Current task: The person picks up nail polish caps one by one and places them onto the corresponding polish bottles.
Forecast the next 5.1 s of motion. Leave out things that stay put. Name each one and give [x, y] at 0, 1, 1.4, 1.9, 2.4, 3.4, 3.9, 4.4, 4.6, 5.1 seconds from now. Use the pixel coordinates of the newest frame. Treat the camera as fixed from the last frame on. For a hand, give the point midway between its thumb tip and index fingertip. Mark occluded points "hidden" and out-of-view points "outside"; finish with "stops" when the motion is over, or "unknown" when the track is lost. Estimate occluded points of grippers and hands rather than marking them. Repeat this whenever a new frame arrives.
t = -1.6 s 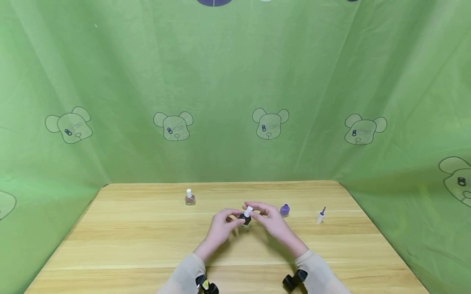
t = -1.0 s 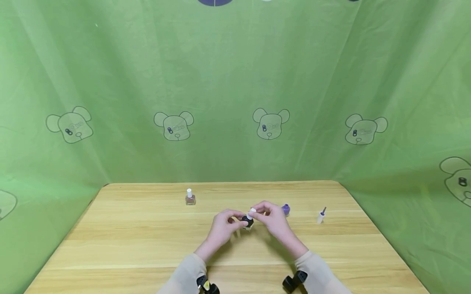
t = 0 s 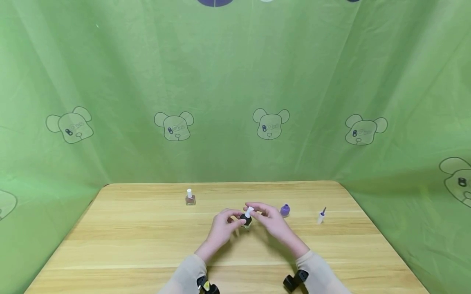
black nail polish bottle: [247, 220] [249, 223] [249, 222] [247, 219] [248, 221] [229, 205] [226, 199] stops
white cap of black polish: [249, 212] [253, 214] [253, 214] [250, 211] [251, 212] [231, 197] [228, 191] stops
left hand: [256, 216] [259, 219] [260, 219] [257, 216] [258, 217] [239, 200] [236, 196] stops
right hand: [259, 206] [264, 211] [263, 211] [260, 208] [261, 209] [293, 192] [320, 191] [340, 191] [343, 191] [345, 194]

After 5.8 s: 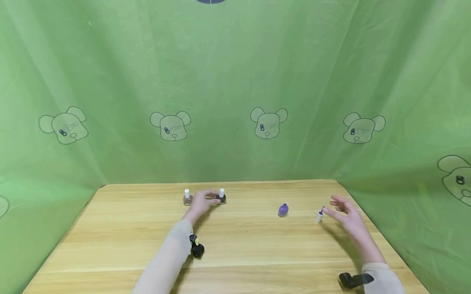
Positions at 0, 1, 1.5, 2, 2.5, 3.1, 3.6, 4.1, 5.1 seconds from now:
purple nail polish bottle: [283, 211] [283, 211] [283, 211] [283, 211] [283, 211] [283, 211] [284, 210] [282, 209] [261, 213]
white cap with purple brush: [319, 216] [320, 216] [320, 215] [320, 215] [320, 215] [323, 212] [324, 210] [323, 209] [300, 213]
left hand: [231, 197] [228, 196] [235, 202] [254, 207] [270, 209] [287, 208] [295, 209] [294, 209] [274, 213]
right hand: [338, 201] [331, 211] [329, 211] [329, 213] [329, 213] [331, 210] [333, 207] [330, 206] [308, 211]

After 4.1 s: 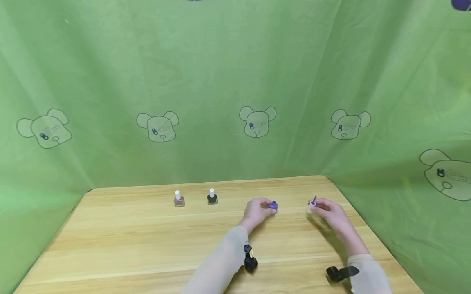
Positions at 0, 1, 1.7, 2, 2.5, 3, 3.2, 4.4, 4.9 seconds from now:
purple nail polish bottle: [273, 207] [252, 212] [241, 213] [241, 212] [241, 213] [241, 214] [241, 214] [246, 217] [248, 219]
white cap with purple brush: [312, 206] [290, 211] [272, 210] [268, 208] [266, 209] [266, 210] [266, 210] [263, 211] [261, 213]
left hand: [285, 207] [265, 211] [255, 213] [253, 212] [254, 214] [254, 214] [254, 215] [259, 217] [261, 219]
right hand: [320, 203] [298, 208] [281, 208] [276, 206] [272, 208] [272, 209] [271, 209] [270, 211] [268, 213]

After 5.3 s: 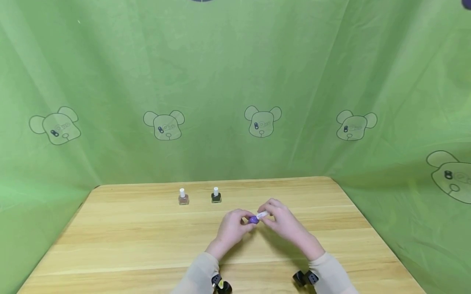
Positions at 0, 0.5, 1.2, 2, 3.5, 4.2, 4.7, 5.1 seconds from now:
right hand: [270, 215] [270, 219] [270, 201] [269, 206] [270, 206] [271, 201] [269, 205] [271, 207]

